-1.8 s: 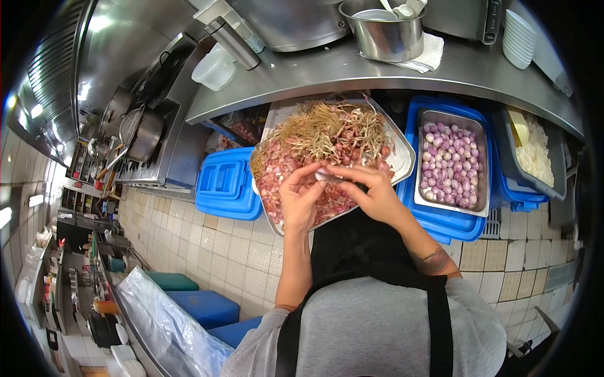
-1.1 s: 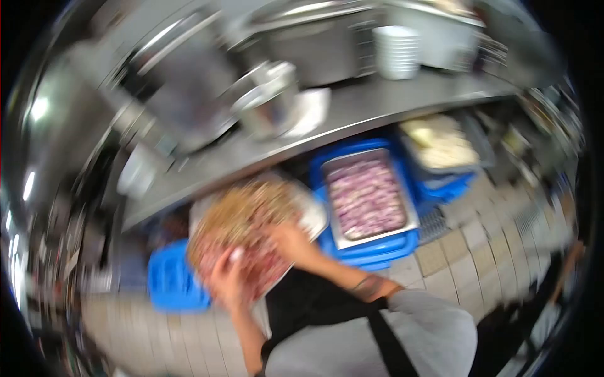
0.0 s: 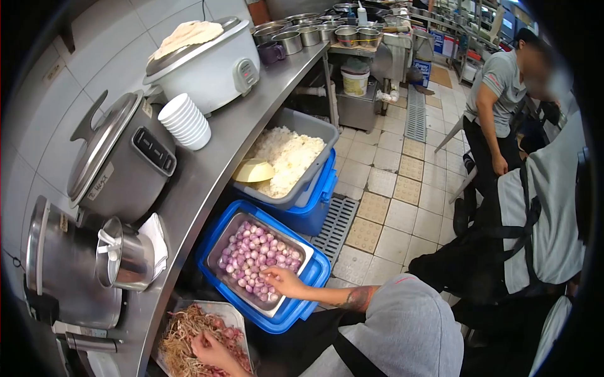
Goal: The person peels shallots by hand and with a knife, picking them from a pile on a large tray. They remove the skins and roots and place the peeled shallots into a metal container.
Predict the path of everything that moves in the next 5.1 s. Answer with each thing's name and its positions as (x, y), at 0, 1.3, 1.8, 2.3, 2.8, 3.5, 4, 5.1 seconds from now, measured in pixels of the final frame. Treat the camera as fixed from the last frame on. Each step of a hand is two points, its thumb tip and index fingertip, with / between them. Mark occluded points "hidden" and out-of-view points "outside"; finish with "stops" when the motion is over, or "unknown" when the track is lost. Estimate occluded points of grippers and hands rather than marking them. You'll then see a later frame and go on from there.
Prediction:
green-handled paring knife: hidden (223, 352) (218, 361) (224, 350) (210, 370) outside (217, 367) outside
small purple shallot: hidden (207, 365) (210, 367) outside outside outside outside outside
left hand: (206, 334)/(201, 335) (207, 368)/(201, 361) (214, 368)/(206, 365) outside/(200, 372) outside outside outside/(205, 376) outside
right hand: (267, 279)/(262, 272) (221, 356)/(213, 354) (215, 367)/(213, 367) (207, 345)/(209, 349) (211, 376)/(201, 371) outside outside outside

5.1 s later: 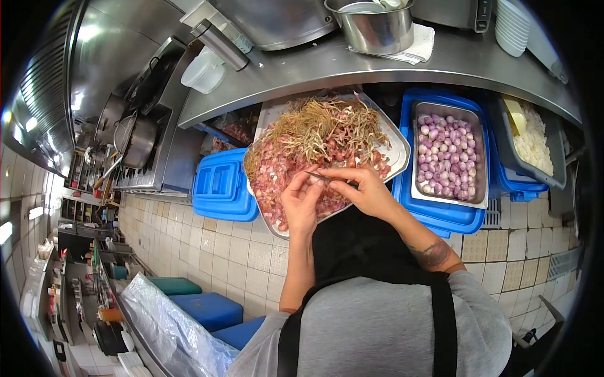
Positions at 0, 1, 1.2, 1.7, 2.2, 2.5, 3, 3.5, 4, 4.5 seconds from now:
green-handled paring knife: (336, 180) (334, 182) (340, 182) (334, 182) (347, 171) (329, 187) (334, 188) (347, 169) (340, 175) (330, 183)
left hand: (320, 181)/(314, 166) (317, 186)/(306, 173) (316, 187)/(309, 172) (315, 187)/(304, 172) (314, 187)/(304, 169) (313, 188)/(299, 170) (316, 190)/(302, 177) (317, 195)/(310, 174) (313, 184)/(303, 169) (313, 187)/(299, 176)
right hand: (333, 186)/(323, 171) (329, 188)/(320, 173) (332, 181)/(321, 172) (328, 188)/(319, 170) (335, 173)/(325, 163) (326, 194)/(316, 176) (327, 194)/(315, 181) (338, 168)/(327, 160) (333, 179)/(324, 164) (326, 189)/(316, 174)

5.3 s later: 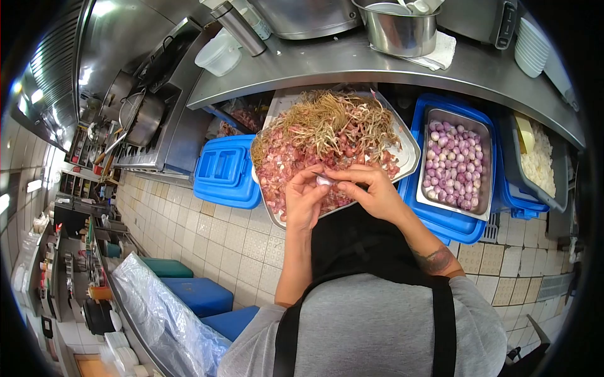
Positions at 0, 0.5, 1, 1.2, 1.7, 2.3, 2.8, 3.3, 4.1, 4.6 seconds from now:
green-handled paring knife: (343, 182) (354, 173) (341, 183) (352, 181) (341, 186) (357, 163) (350, 170) (338, 181) (351, 182) (356, 153)
small purple shallot: (323, 180) (320, 176) (320, 180) (323, 181) (320, 182) (322, 177) (315, 173) (316, 176) (325, 171) (317, 168)
left hand: (326, 187)/(318, 168) (325, 187)/(313, 167) (328, 189)/(310, 178) (331, 189)/(313, 178) (330, 189)/(309, 180) (324, 186)/(315, 166) (319, 178)/(307, 166) (320, 182)/(307, 174) (325, 179)/(319, 162) (316, 172)/(311, 160)
right hand: (343, 188)/(332, 171) (348, 179)/(338, 164) (341, 191)/(332, 173) (344, 185)/(331, 177) (340, 193)/(330, 178) (348, 162)/(340, 151) (341, 174)/(332, 154) (337, 183)/(327, 169) (349, 176)/(335, 169) (354, 156)/(344, 139)

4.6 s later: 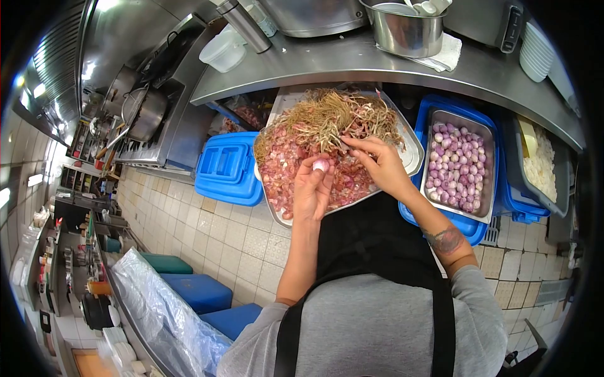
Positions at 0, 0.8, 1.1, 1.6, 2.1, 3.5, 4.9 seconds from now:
green-handled paring knife: (361, 152) (353, 176) (345, 178) (362, 163) (367, 158) (409, 155) (380, 161)
left hand: (320, 171)/(316, 158) (325, 177)/(314, 171) (327, 177)/(313, 172) (327, 183)/(321, 165) (318, 168)/(317, 156) (355, 158)/(356, 153) (367, 164)/(362, 152)
right hand: (359, 155)/(349, 138) (345, 183)/(334, 172) (344, 187)/(333, 172) (357, 162)/(347, 153) (360, 159)/(354, 145) (402, 153)/(396, 142) (375, 155)/(373, 159)

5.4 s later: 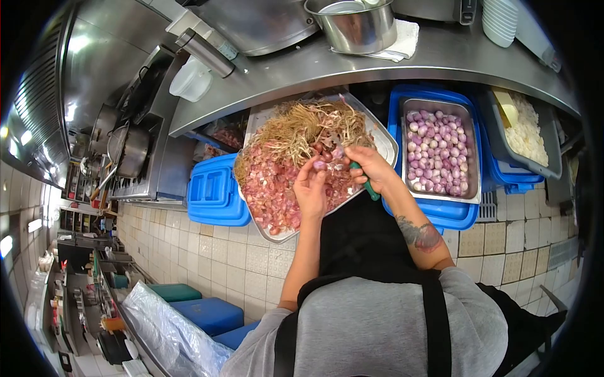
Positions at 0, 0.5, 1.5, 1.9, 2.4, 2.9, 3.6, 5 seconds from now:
green-handled paring knife: (359, 172) (335, 173) (337, 183) (337, 185) (326, 184) (334, 186) (319, 184) (331, 171)
reddish-purple shallot: (320, 165) (304, 171) (316, 172) (314, 180) (304, 180) (309, 181) (296, 176) (298, 174)
left hand: (325, 173)/(317, 157) (311, 178)/(298, 161) (315, 182)/(308, 162) (320, 188)/(311, 166) (309, 187)/(300, 171) (312, 190)/(300, 170) (300, 183)/(290, 166) (298, 181)/(286, 164)
right hand: (346, 150)/(345, 157) (327, 180)/(318, 162) (327, 170)/(322, 170) (330, 171)/(324, 174) (324, 188)/(311, 168) (329, 180)/(314, 173) (320, 190)/(308, 175) (325, 175)/(314, 158)

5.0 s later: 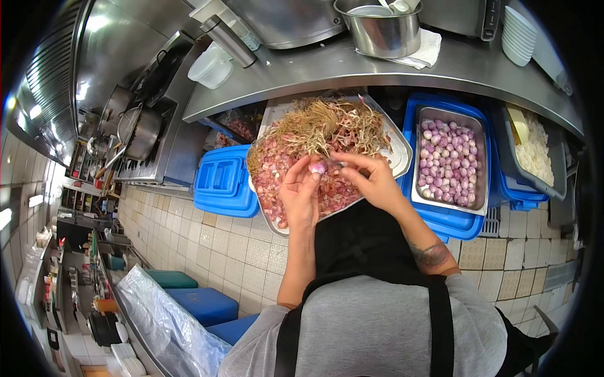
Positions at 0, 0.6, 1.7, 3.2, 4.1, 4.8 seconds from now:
green-handled paring knife: (351, 167) (338, 176) (348, 179) (343, 175) (336, 176) (347, 169)
left hand: (317, 174)/(306, 156) (322, 178)/(312, 161) (324, 181)/(319, 162) (321, 177)/(314, 162) (315, 178)/(306, 163) (317, 182)/(307, 160)
right hand: (344, 171)/(336, 153) (340, 182)/(329, 167) (340, 177)/(329, 168) (337, 182)/(327, 164) (335, 182)/(325, 165) (341, 169)/(329, 159)

